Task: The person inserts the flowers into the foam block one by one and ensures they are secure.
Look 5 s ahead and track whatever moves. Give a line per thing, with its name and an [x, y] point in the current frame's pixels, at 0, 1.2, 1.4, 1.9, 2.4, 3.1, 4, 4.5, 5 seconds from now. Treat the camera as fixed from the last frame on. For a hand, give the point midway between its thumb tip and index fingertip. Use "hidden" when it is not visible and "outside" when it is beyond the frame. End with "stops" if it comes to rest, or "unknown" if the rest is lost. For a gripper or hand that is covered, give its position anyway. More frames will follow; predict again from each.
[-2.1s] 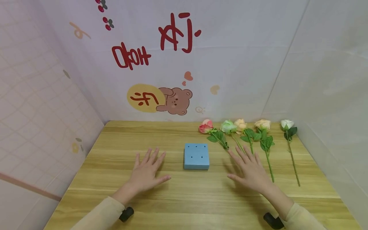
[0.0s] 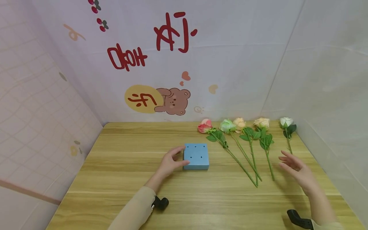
white rose: [288, 140] [288, 140] [288, 140] [288, 140] [287, 140] [280, 139] [279, 134] [278, 131] [271, 123]

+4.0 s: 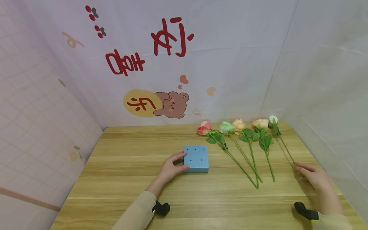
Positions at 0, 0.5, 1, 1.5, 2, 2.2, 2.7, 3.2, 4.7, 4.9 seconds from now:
white rose: [277, 135] [277, 132] [269, 124] [248, 115] [231, 111] [224, 110] [205, 108] [199, 107] [181, 114] [180, 115]

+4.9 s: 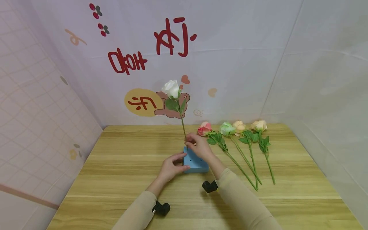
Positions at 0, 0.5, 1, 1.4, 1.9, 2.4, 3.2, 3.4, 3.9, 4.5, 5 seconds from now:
right hand: [185, 142] [186, 144] [186, 144] [191, 146] [206, 151] [224, 156] [258, 160] [262, 160] [255, 162] [250, 164] [250, 164]

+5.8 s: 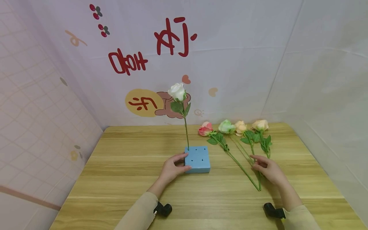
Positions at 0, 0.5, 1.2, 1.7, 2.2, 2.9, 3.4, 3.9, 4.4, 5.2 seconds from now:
light green rose: [237, 141] [240, 134] [230, 128] [222, 127] [214, 123] [204, 120] [202, 118] [197, 117] [196, 117] [194, 121]
right hand: [253, 161] [252, 156] [239, 153] [228, 151] [220, 148] [209, 144] [203, 143] [199, 139] [197, 137] [195, 141]

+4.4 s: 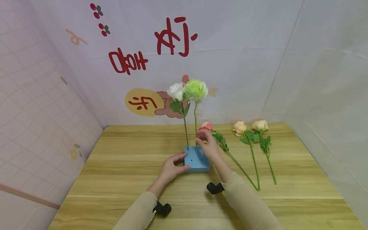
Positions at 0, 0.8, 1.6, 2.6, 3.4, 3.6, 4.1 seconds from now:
right hand: [196, 137] [195, 141] [195, 143] [196, 144] [205, 150] [208, 152] [224, 155]

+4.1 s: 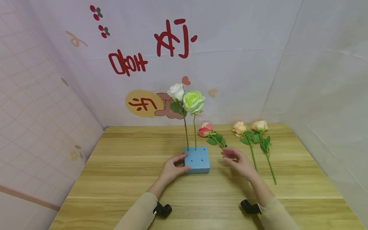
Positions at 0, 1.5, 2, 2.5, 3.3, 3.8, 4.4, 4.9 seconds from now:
pink-red rose: [221, 146] [221, 146] [221, 146] [221, 146] [221, 148] [221, 148] [223, 137] [222, 129]
right hand: [224, 155] [245, 165] [242, 167] [239, 168] [237, 167] [236, 166] [236, 160] [232, 154]

